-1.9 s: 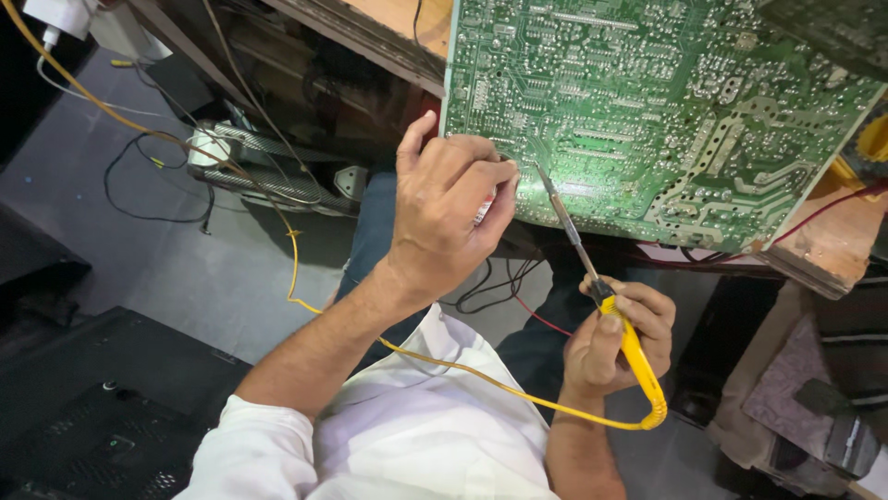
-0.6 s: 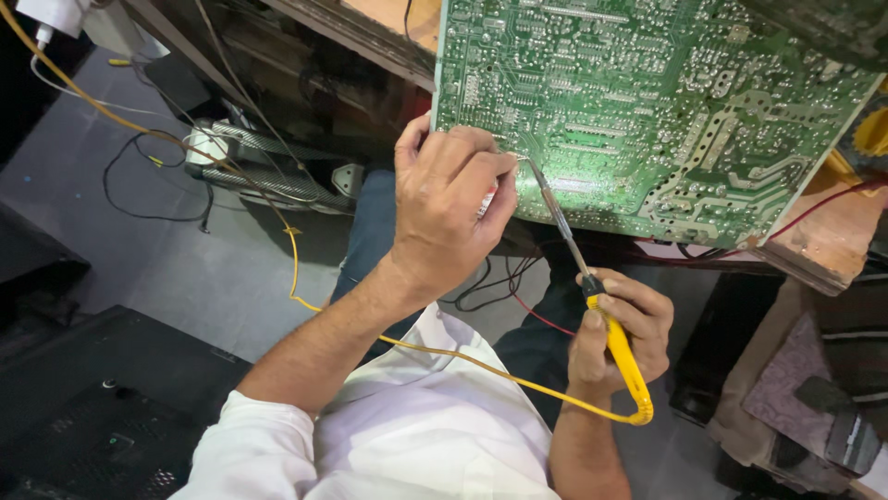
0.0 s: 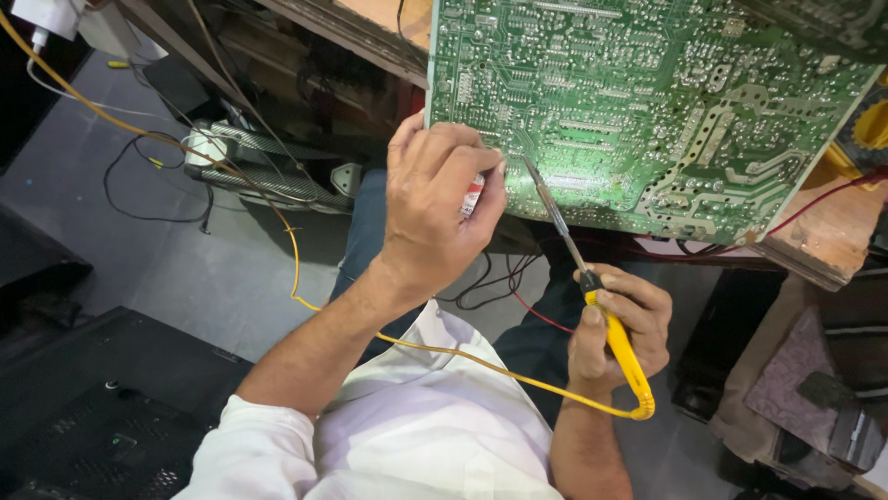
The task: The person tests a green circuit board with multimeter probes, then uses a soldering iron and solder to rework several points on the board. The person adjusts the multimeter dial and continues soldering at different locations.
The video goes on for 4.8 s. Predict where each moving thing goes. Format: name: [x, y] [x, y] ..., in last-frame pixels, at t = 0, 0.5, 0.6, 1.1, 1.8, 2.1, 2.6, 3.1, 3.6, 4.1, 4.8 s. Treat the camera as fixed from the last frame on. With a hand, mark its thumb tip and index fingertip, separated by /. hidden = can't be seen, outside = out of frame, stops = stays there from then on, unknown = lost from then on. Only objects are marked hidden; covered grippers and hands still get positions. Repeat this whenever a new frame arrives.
right hand: [597, 301]/[601, 296] [600, 305]/[605, 298] [601, 306]/[607, 301] [598, 303]/[603, 297] [598, 301]/[604, 296] [599, 302]/[604, 295] [610, 304]/[617, 297] [606, 303]/[611, 296] [604, 303]/[611, 295] [604, 302]/[607, 292] [614, 305]/[619, 296]

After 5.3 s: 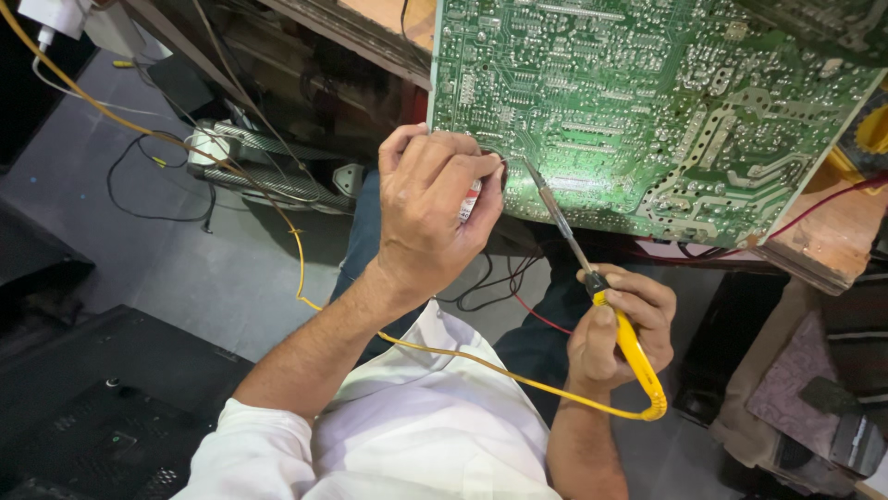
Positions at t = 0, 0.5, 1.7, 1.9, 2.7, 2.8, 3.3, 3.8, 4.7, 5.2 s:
yellow soldering iron: [602, 296] [600, 294] [594, 291] [584, 287] [579, 280] [579, 280] [580, 281] [581, 280] [580, 280] [587, 284]
small red and white solder spool: [469, 201] [468, 201] [449, 183] [453, 183] [455, 182] [455, 182] [452, 187] [452, 189] [449, 188] [440, 180]
left hand: [498, 174]/[493, 165] [498, 175]/[494, 164] [478, 160]/[470, 147] [480, 160]/[473, 146] [481, 159]/[476, 143] [480, 158]/[475, 141] [478, 162]/[473, 146] [477, 165]/[471, 150] [474, 165]/[468, 149] [468, 155]/[462, 138]
right hand: [607, 306]/[611, 297] [606, 303]/[611, 293] [601, 303]/[607, 291] [589, 294]/[594, 285] [581, 285]/[587, 277] [579, 284]/[587, 277] [583, 287]/[588, 278] [582, 286]/[588, 279] [583, 287]/[587, 278] [595, 295]/[602, 283]

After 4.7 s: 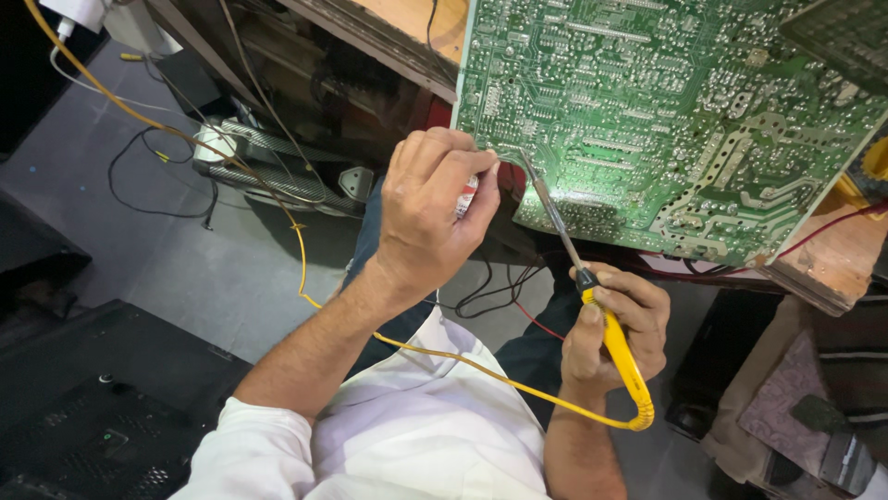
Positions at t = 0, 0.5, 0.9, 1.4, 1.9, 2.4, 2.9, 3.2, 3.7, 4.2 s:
yellow soldering iron: [591, 293] [598, 297] [645, 301] [608, 294] [599, 288] stops
small red and white solder spool: [466, 196] [458, 188] [455, 184] [465, 192] [461, 196] [456, 194] [471, 175] [483, 172] stops
left hand: [492, 174]/[488, 159] [487, 164]/[483, 148] [485, 159]/[481, 142] [498, 164]/[495, 147] [492, 168]/[490, 150] [488, 169]/[484, 152] [505, 147]/[505, 130] [512, 148]/[514, 129] [506, 145]/[507, 125] [510, 150]/[515, 132]
right hand: [594, 299]/[598, 291] [606, 308]/[612, 296] [671, 329]/[672, 296] [605, 302]/[624, 287] [595, 295]/[612, 283] [592, 294]/[609, 284] stops

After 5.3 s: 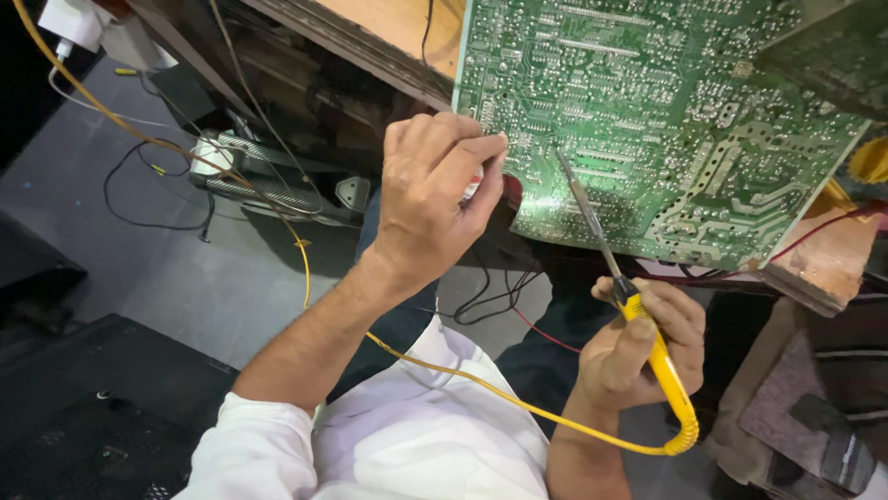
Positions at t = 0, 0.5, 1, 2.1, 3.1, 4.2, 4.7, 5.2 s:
yellow soldering iron: [633, 306] [657, 306] [602, 297] [692, 252] [676, 233] [658, 219] [658, 219] [652, 224]
small red and white solder spool: [472, 186] [445, 200] [516, 333] [391, 166] [404, 129] [427, 131] stops
left hand: [502, 161]/[503, 145] [480, 168]/[478, 149] [566, 337]/[567, 315] [440, 137]/[433, 129] [449, 108]/[435, 101] [466, 112]/[450, 104] stops
right hand: [650, 318]/[652, 295] [695, 337]/[680, 304] [585, 340]/[593, 313] [676, 281]/[717, 262] [701, 243]/[701, 228] [682, 229]/[691, 217] [685, 229]/[694, 216] [678, 232]/[687, 220]

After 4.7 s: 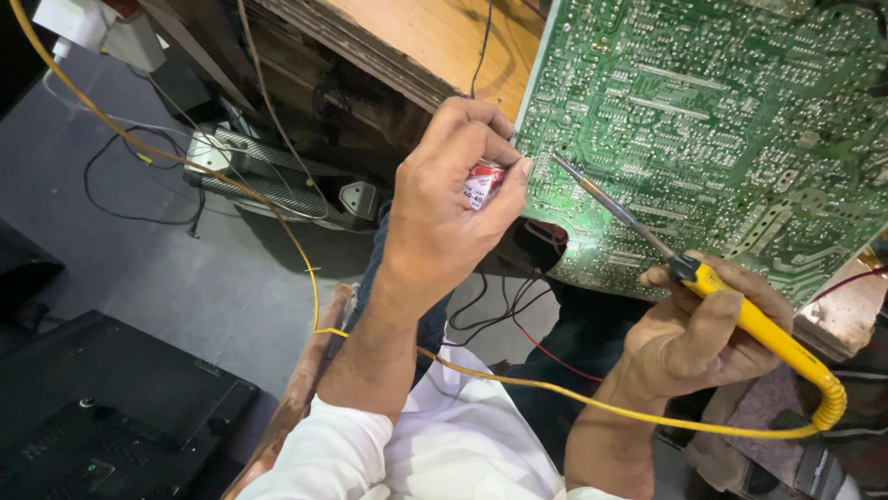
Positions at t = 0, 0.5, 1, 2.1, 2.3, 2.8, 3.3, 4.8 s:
yellow soldering iron: [703, 281] [699, 287] [693, 290] [693, 295] [689, 291] [686, 294] [695, 297] [723, 334]
right hand: [736, 298]/[740, 280] [730, 302]/[733, 285] [725, 303]/[732, 283] [721, 315]/[735, 292] [718, 309]/[727, 288] [717, 309]/[730, 290] [726, 315]/[736, 295] [761, 377]/[758, 336]

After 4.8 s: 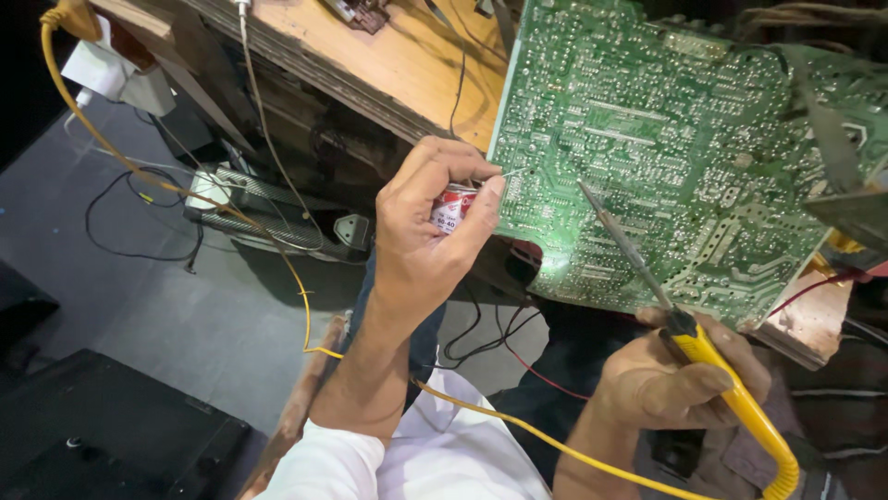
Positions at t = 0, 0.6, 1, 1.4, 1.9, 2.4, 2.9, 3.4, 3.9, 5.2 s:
yellow soldering iron: [691, 342] [687, 325] [685, 319] [693, 323] [692, 322] [688, 321] [687, 325] [688, 338] [652, 341] outside
small red and white solder spool: [452, 207] [469, 206] [436, 204] [237, 43] hidden hidden hidden [262, 122] [308, 195] [438, 306]
smartphone: hidden outside outside outside outside outside outside outside [206, 12] hidden
left hand: [498, 186]/[490, 173] [514, 191]/[504, 180] [488, 170]/[472, 191] [258, 9]/outside outside outside [265, 26]/[265, 39] [235, 33]/[281, 55] [281, 141]/[271, 109] [437, 257]/[444, 280]
right hand: [726, 379]/[724, 343] [717, 358]/[725, 328] [715, 352]/[719, 326] [722, 351]/[718, 325] [720, 348]/[717, 322] [720, 348]/[712, 324] [719, 354]/[717, 329] [715, 376]/[717, 344] [677, 390]/[688, 342] outside

